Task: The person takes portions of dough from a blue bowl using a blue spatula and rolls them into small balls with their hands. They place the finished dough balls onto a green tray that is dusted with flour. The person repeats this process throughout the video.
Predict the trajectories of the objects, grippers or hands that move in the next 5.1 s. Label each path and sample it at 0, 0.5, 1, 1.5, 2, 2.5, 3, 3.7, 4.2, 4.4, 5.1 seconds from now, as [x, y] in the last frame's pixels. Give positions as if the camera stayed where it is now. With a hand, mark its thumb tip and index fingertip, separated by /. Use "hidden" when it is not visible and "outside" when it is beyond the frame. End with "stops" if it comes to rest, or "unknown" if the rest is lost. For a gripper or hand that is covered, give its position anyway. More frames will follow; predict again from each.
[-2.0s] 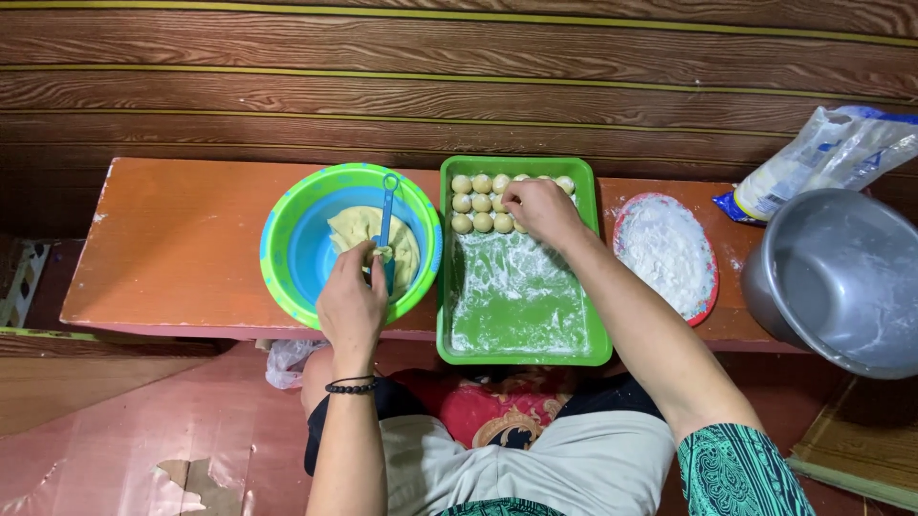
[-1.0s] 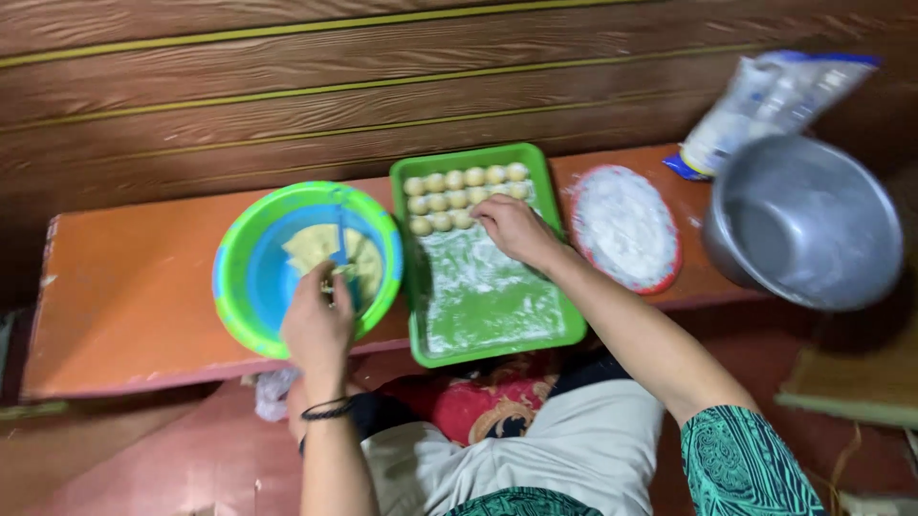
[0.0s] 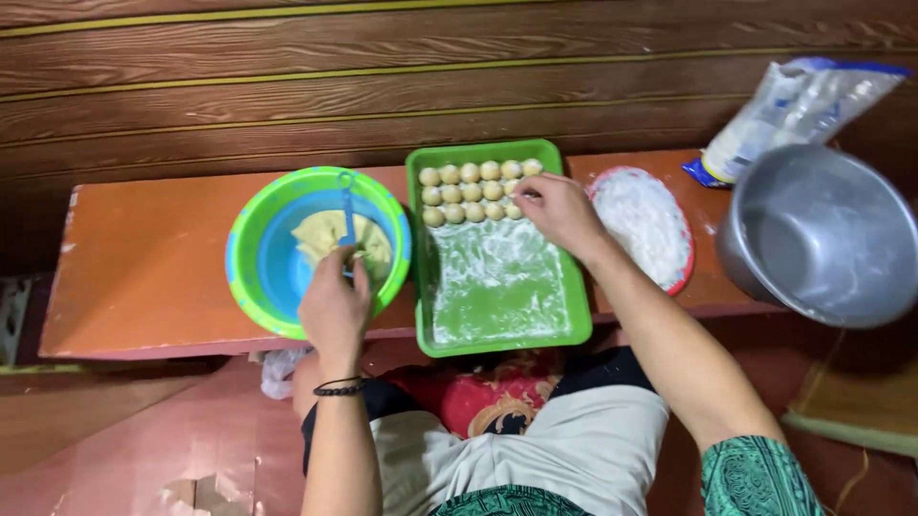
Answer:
small piece of pale yellow dough: [356, 257] [342, 256] [347, 254] [353, 255] [351, 255] [349, 255] [359, 255] [477, 294] [496, 289] [499, 293] [544, 288]
left hand: [361, 260]/[355, 249] [354, 262]/[350, 250] [354, 260]/[350, 250] [358, 260]/[353, 249] [354, 260]/[350, 250] [354, 260]/[350, 250] [348, 256]/[344, 238] [480, 308]/[464, 272] [482, 307]/[474, 275] [478, 307]/[467, 268] [489, 293]/[492, 286]
right hand: [517, 199]/[517, 195] [428, 193]/[429, 190] [479, 179]/[484, 176] [546, 171]/[549, 169] [436, 163]/[442, 160] [504, 170]/[513, 172] [498, 248]/[491, 236] [487, 302]/[479, 283] [508, 298]/[499, 275] [513, 301]/[501, 277] [550, 289]/[546, 265]

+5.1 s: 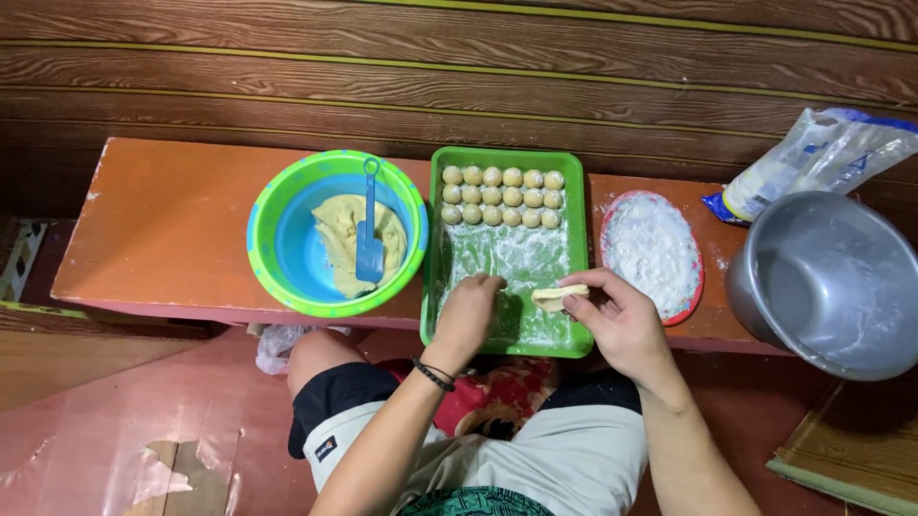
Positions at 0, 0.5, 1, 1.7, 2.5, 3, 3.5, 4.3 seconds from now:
small piece of pale yellow dough: [556, 297] [528, 293] [518, 300] [513, 297] [512, 275] [504, 300] [506, 299] [513, 276]
left hand: [497, 297]/[501, 291] [520, 317]/[521, 280] [502, 307]/[506, 287] [487, 303]/[487, 283] [508, 320]/[512, 284] [506, 307]/[500, 291] [486, 305]/[487, 288] [502, 311]/[500, 273]
right hand: [563, 299]/[561, 275] [538, 290]/[535, 267] [518, 307]/[515, 282] [546, 300]/[540, 277] [518, 305]/[526, 268] [518, 310]/[514, 281] [534, 301]/[527, 279] [516, 303]/[526, 270]

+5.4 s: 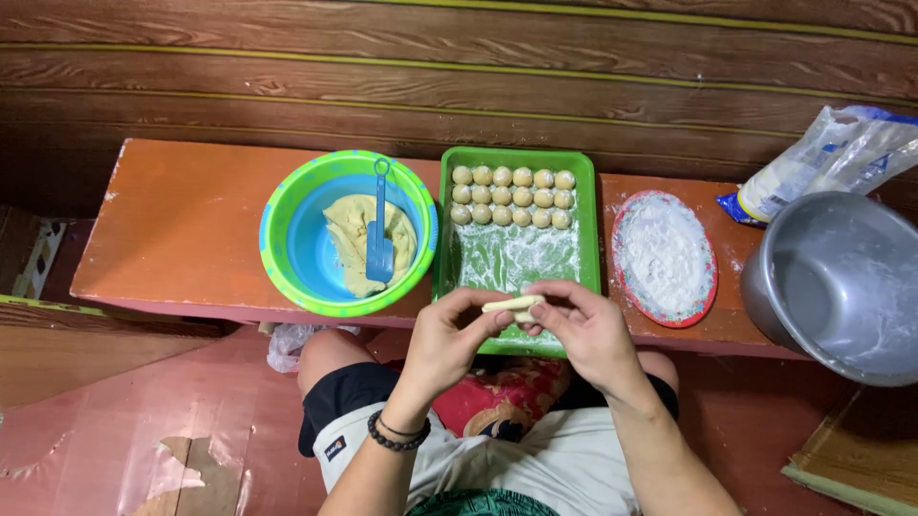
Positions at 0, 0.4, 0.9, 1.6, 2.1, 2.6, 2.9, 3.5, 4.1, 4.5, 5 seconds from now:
small piece of pale yellow dough: [514, 305] [510, 303] [514, 275] [511, 302] [512, 303] [518, 298] [519, 288] [525, 298] [516, 311] [516, 310] [525, 290]
left hand: [510, 315]/[509, 293] [488, 307]/[488, 288] [498, 311]/[496, 270] [514, 311]/[512, 293] [502, 310]/[501, 296] [492, 308]/[496, 293] [491, 302]/[488, 276] [508, 316]/[503, 284] [510, 314]/[509, 295] [500, 315]/[501, 295] [507, 308]/[499, 286]
right hand: [535, 306]/[529, 283] [542, 304]/[535, 279] [532, 308]/[535, 267] [521, 313]/[518, 285] [533, 308]/[527, 280] [550, 304]/[545, 279] [552, 297]/[553, 269] [530, 313]/[532, 283] [537, 316]/[530, 291] [544, 313]/[542, 283] [546, 306]/[551, 277]

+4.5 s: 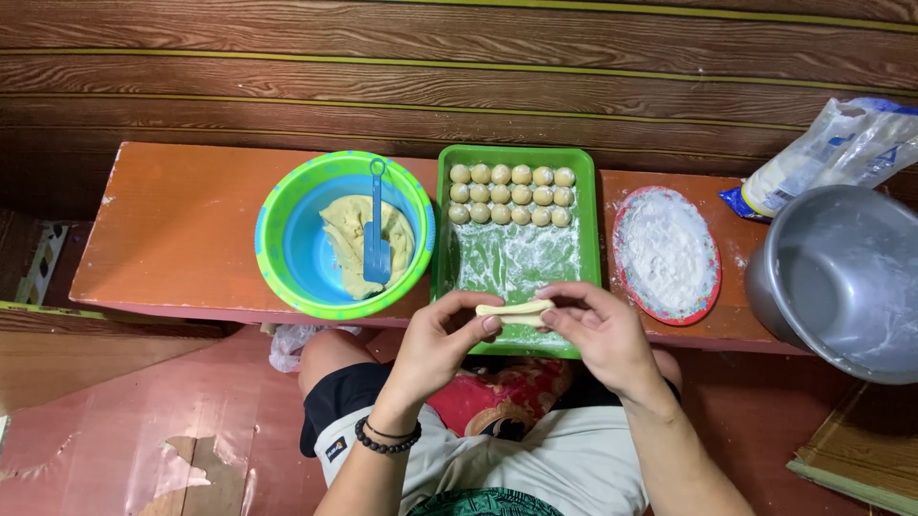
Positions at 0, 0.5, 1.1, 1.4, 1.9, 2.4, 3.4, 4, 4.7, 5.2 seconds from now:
small piece of pale yellow dough: [515, 311] [523, 291] [515, 311] [511, 313] [515, 310] [520, 281] [513, 318] [514, 319] [517, 308] [517, 277]
left hand: [498, 317]/[499, 296] [505, 310]/[497, 287] [525, 323]/[520, 290] [517, 317]/[515, 301] [500, 320]/[502, 297] [500, 312]/[492, 280] [516, 314]/[518, 299] [520, 325]/[516, 308] [496, 312]/[498, 289] [488, 301]/[483, 268]
right hand: [544, 313]/[541, 284] [545, 306]/[550, 277] [527, 321]/[522, 292] [527, 322]/[523, 298] [541, 312]/[539, 284] [548, 304]/[547, 269] [514, 338]/[509, 295] [524, 333]/[519, 301] [545, 319]/[539, 292] [544, 307]/[545, 269]

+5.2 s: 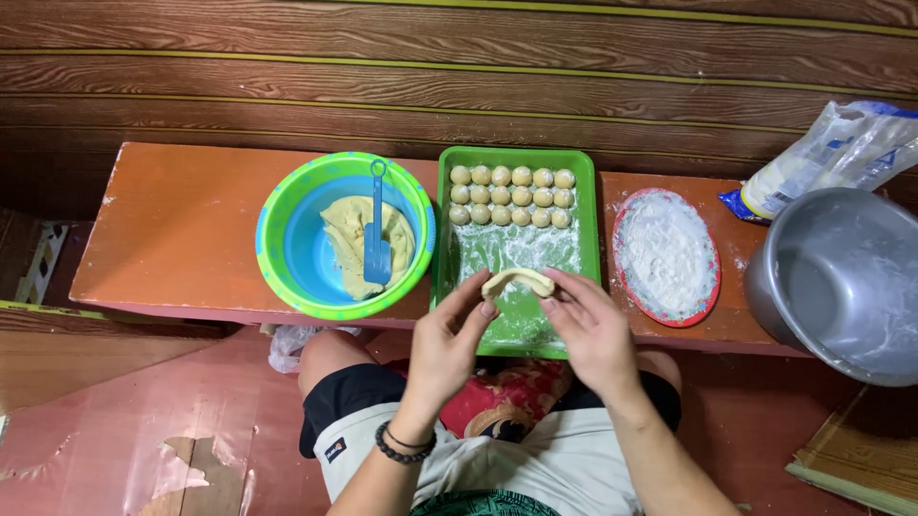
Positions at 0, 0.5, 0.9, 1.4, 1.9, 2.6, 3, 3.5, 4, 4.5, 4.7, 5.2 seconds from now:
small piece of pale yellow dough: [518, 280] [538, 289] [520, 313] [525, 315] [525, 279] [514, 310] [510, 313] [515, 303] [514, 312] [508, 297] [509, 282] [526, 296]
left hand: [490, 304]/[485, 270] [518, 324]/[517, 285] [523, 318]/[516, 301] [502, 322]/[505, 301] [500, 310]/[499, 276] [516, 317]/[514, 297] [503, 313]/[506, 301] [509, 327]/[499, 284] [514, 326]/[514, 310] [482, 309]/[479, 286] [501, 307]/[491, 273] [509, 320]/[497, 273]
right hand: [545, 309]/[546, 272] [542, 310]/[547, 279] [529, 324]/[524, 298] [548, 319]/[543, 292] [544, 306]/[549, 272] [527, 322]/[524, 294] [526, 326]/[522, 298] [536, 314]/[532, 291] [542, 317]/[536, 293] [552, 304]/[548, 275] [533, 317]/[531, 280] [534, 313]/[533, 283]

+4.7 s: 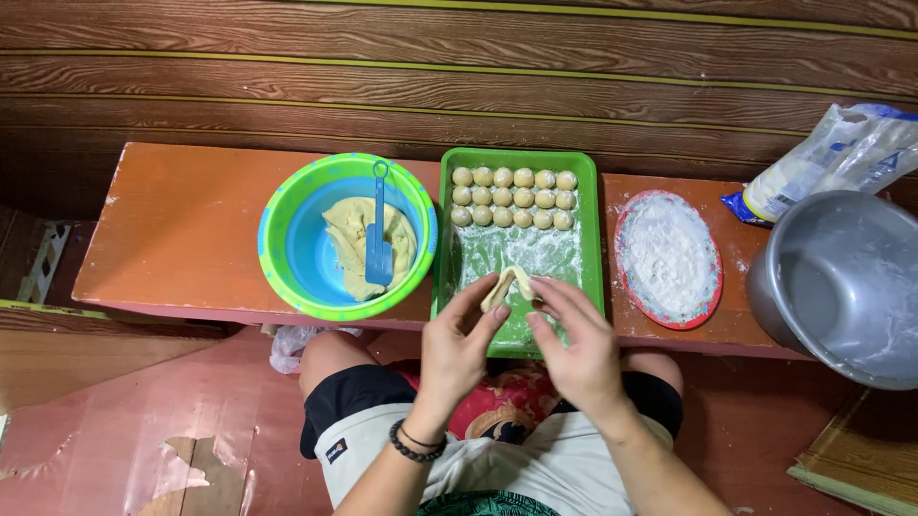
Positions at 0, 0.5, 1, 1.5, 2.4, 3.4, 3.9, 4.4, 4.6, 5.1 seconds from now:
small piece of pale yellow dough: [511, 282] [528, 296] [518, 310] [514, 298] [508, 306] [514, 289] [529, 296] [509, 319] [507, 320] [508, 281]
left hand: [503, 307]/[493, 273] [510, 320]/[498, 273] [514, 315]/[514, 298] [485, 310]/[482, 281] [519, 314]/[514, 294] [493, 307]/[489, 283] [500, 318]/[501, 290] [506, 322]/[509, 302] [496, 322]/[500, 301] [513, 318]/[490, 273]
right hand: [535, 317]/[533, 280] [535, 313]/[534, 283] [535, 316]/[533, 292] [549, 305]/[543, 282] [520, 323]/[517, 295] [547, 306]/[551, 265] [538, 312]/[539, 283] [533, 315]/[529, 299] [538, 315]/[532, 297] [523, 335]/[565, 274]

